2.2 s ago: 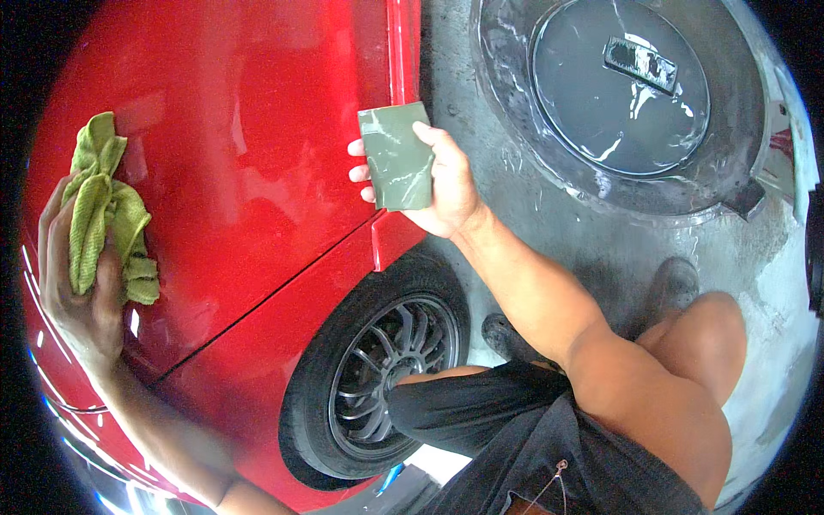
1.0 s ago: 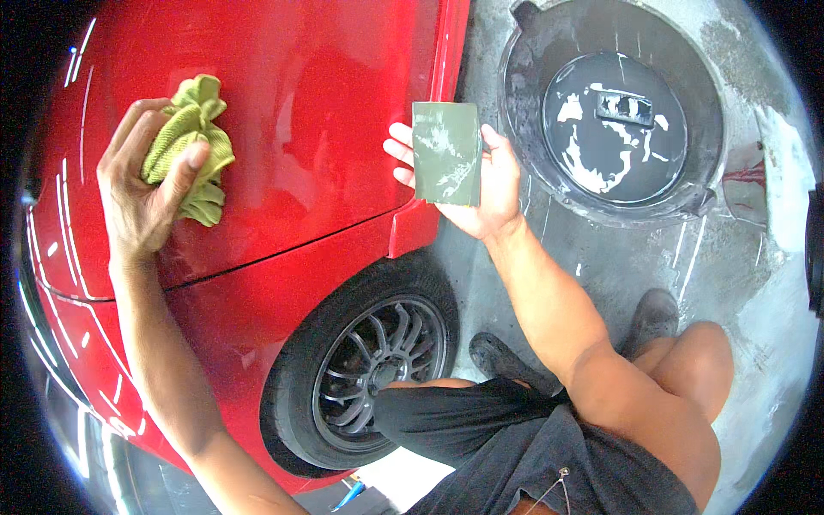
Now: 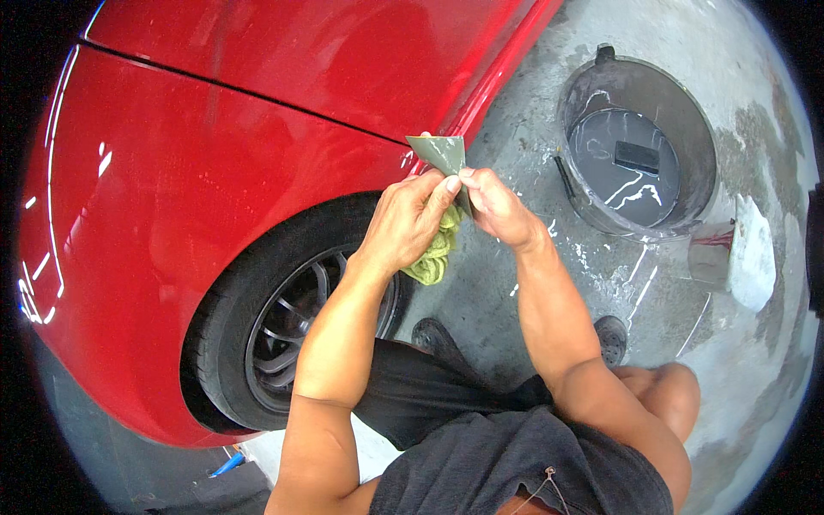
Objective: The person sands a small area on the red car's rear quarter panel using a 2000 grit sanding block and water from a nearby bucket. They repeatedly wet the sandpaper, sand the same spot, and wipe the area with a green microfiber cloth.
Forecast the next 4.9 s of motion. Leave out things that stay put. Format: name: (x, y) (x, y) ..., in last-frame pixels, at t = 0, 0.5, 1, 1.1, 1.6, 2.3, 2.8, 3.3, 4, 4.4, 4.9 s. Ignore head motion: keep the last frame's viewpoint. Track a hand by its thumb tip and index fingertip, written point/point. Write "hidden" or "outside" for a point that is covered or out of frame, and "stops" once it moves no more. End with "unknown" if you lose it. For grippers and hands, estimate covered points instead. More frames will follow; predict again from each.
green microfiber cloth: (434, 247) (428, 251) (433, 249) (434, 248) (433, 243) (417, 249) (413, 252) (411, 254) (416, 261) stops
gray sandpaper with yellow backing: (444, 158) (456, 163) (437, 159) (436, 158) (437, 159) (455, 179) (455, 181) (453, 182) (438, 182) stops
left hand: (455, 181)/(443, 197) (447, 185)/(437, 199) (449, 190)/(440, 194) (448, 189)/(440, 195) (445, 187)/(440, 192) (394, 194)/(409, 194) (400, 202)/(417, 198) (399, 203)/(407, 210) (408, 181)/(429, 181) stops
right hand: (458, 169)/(425, 176) (468, 159)/(452, 177) (447, 166)/(424, 185) (446, 168)/(425, 190) (448, 175)/(438, 188) (474, 164)/(464, 156) (471, 163)/(467, 152) (472, 167)/(463, 156) (465, 177)/(457, 162) (469, 186)/(463, 158) (473, 145)/(471, 150)

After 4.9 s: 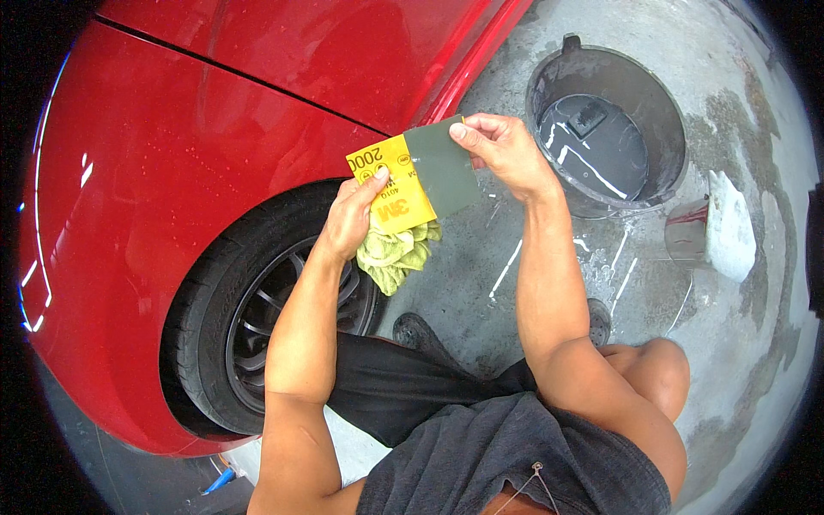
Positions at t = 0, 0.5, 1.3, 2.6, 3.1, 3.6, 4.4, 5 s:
green microfiber cloth: (395, 251) (396, 253) (390, 253) (402, 258) (406, 256) (404, 250) (407, 241) (416, 237)
gray sandpaper with yellow backing: (415, 173) (416, 174) (422, 169) (448, 174) (436, 166) (427, 173) (418, 168) (426, 172)
left hand: (382, 169)/(407, 172) (383, 169)/(406, 176) (407, 204)/(417, 194) (411, 182)/(434, 186) (430, 188)/(435, 173) (416, 176)/(427, 202) (383, 155)/(413, 176) (421, 180)/(426, 175)
right hand: (447, 131)/(446, 138) (451, 129)/(446, 136) (433, 155)/(429, 142) (442, 151)/(444, 143) (466, 118)/(422, 143) (423, 167)/(418, 135) (435, 182)/(433, 166) (430, 168)/(438, 171)

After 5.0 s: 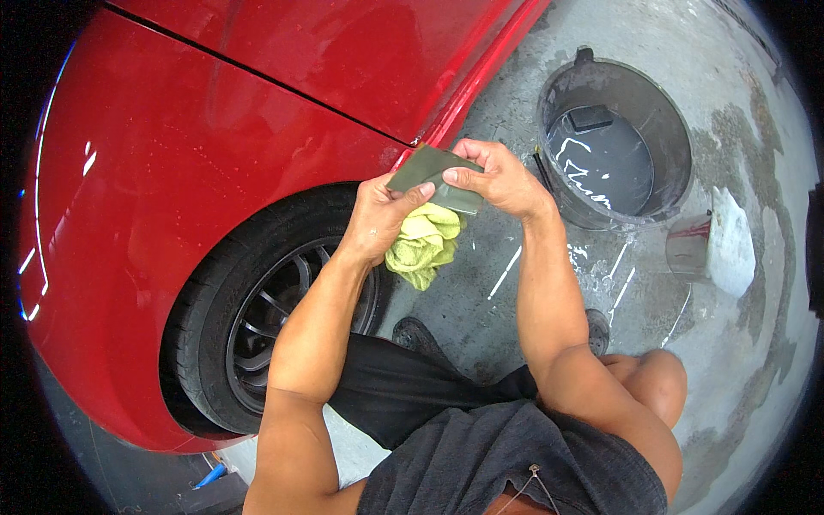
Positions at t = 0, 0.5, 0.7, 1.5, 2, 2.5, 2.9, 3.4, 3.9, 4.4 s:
green microfiber cloth: (424, 242) (421, 235) (435, 242) (440, 225) (470, 245) (583, 185) (587, 208) (588, 104) (429, 134) (347, 83)
gray sandpaper with yellow backing: (436, 178) (437, 173) (449, 174) (600, 89) (594, 167) (631, 120) (640, 123) (646, 120) (652, 118) outside
left hand: (431, 185)/(436, 180) (398, 162)/(424, 177) (404, 162)/(435, 177) (410, 149)/(457, 172) (456, 199)/(488, 198) (607, 181)/(605, 161) (605, 212)/(591, 198) (576, 127)/(601, 97) (435, 151)/(437, 140) (325, 107)/(371, 67)
right hand: (441, 174)/(449, 177) (453, 194)/(467, 179) (470, 179)/(473, 170) (575, 78)/(598, 76) (592, 168)/(593, 161) (644, 136)/(643, 125) (647, 136)/(648, 120) (652, 132)/(652, 114) (652, 126)/(655, 112) outside

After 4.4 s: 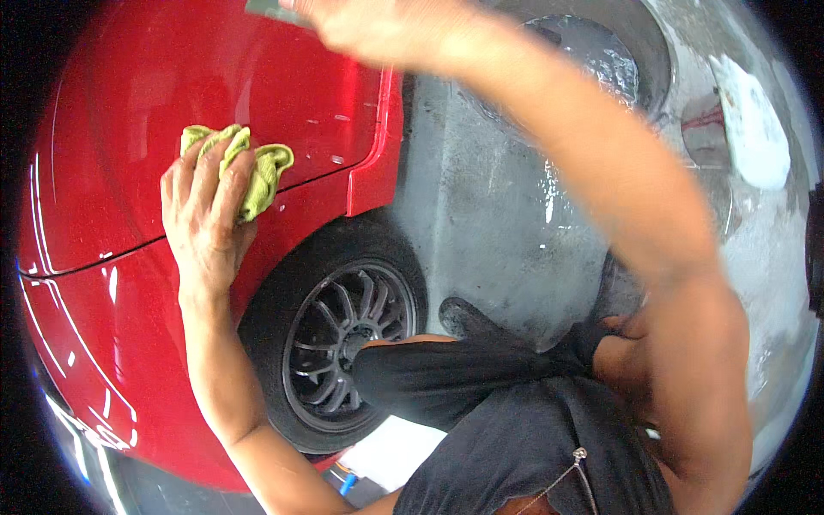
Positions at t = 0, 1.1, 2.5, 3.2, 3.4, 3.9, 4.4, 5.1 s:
green microfiber cloth: (242, 169) (200, 95) (199, 86) stops
gray sandpaper with yellow backing: (277, 9) (363, 97) (358, 81) (383, 95) (365, 84) (366, 89) (364, 78) (364, 88)
left hand: (243, 195)/(246, 147) (194, 109)/(210, 63) (191, 101)/(211, 50) (191, 97)/(207, 50) stops
right hand: outside (347, 93)/(361, 102) (341, 79)/(352, 93) (366, 87)/(369, 98) (346, 84)/(353, 94) stops

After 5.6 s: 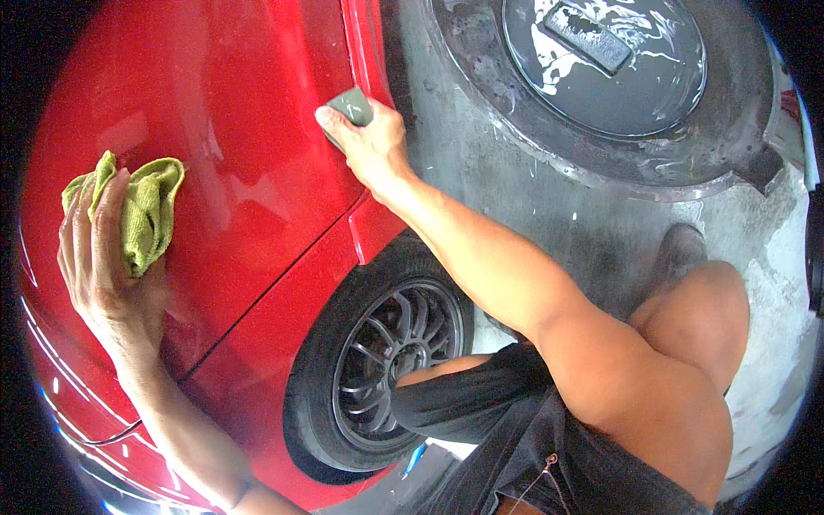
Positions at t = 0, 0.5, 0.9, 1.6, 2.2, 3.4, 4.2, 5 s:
green microfiber cloth: (133, 210) (132, 207) (133, 202) (132, 200) (132, 206) (118, 220) (126, 225) (292, 52)
gray sandpaper with yellow backing: (346, 112) (342, 113) (336, 104) (331, 81) (348, 114) (428, 91) (328, 154) (429, 124)
left hand: (134, 214)/(117, 164) (132, 213)/(115, 164) (134, 212)/(117, 160) (131, 218)/(116, 161) (135, 217)/(118, 160) (130, 214)/(111, 170) (135, 225)/(121, 177) (295, 87)/(307, 36)
right hand: (320, 119)/(338, 126) (315, 121)/(343, 131) (306, 111)/(338, 125) (300, 101)/(329, 113) (323, 112)/(339, 119) (411, 78)/(413, 78) (316, 121)/(326, 81) (446, 87)/(443, 68)

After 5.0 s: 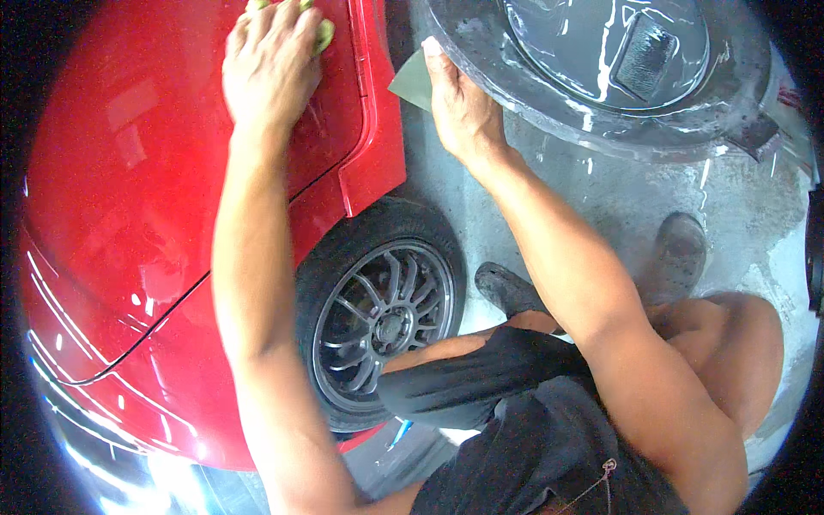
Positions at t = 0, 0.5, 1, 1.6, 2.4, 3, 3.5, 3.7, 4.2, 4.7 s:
green microfiber cloth: (299, 23) (404, 214) (463, 308) (461, 295) (462, 294) (460, 294) (460, 295) (453, 296) (138, 349) (149, 337)
gray sandpaper with yellow backing: (415, 81) (438, 87) (451, 89) (444, 91) (466, 79) (459, 66) (450, 82) (456, 75) (412, 61) (379, 60)
left hand: (301, 52)/(312, 10) (403, 236)/(410, 196) (463, 325)/(472, 276) (458, 309)/(460, 272) (460, 308)/(461, 274) (456, 308)/(458, 277) (456, 309)/(459, 276) (452, 315)/(454, 273) (166, 353)/(115, 352) (173, 338)/(125, 329)
right hand: (426, 48)/(431, 35) (457, 57)/(462, 48) (448, 87)/(455, 69) (431, 86)/(451, 71) (452, 79)/(457, 59) (456, 83)/(449, 57) (432, 79)/(431, 65) (426, 76)/(434, 73) (384, 58)/(395, 60) (354, 57)/(365, 62)

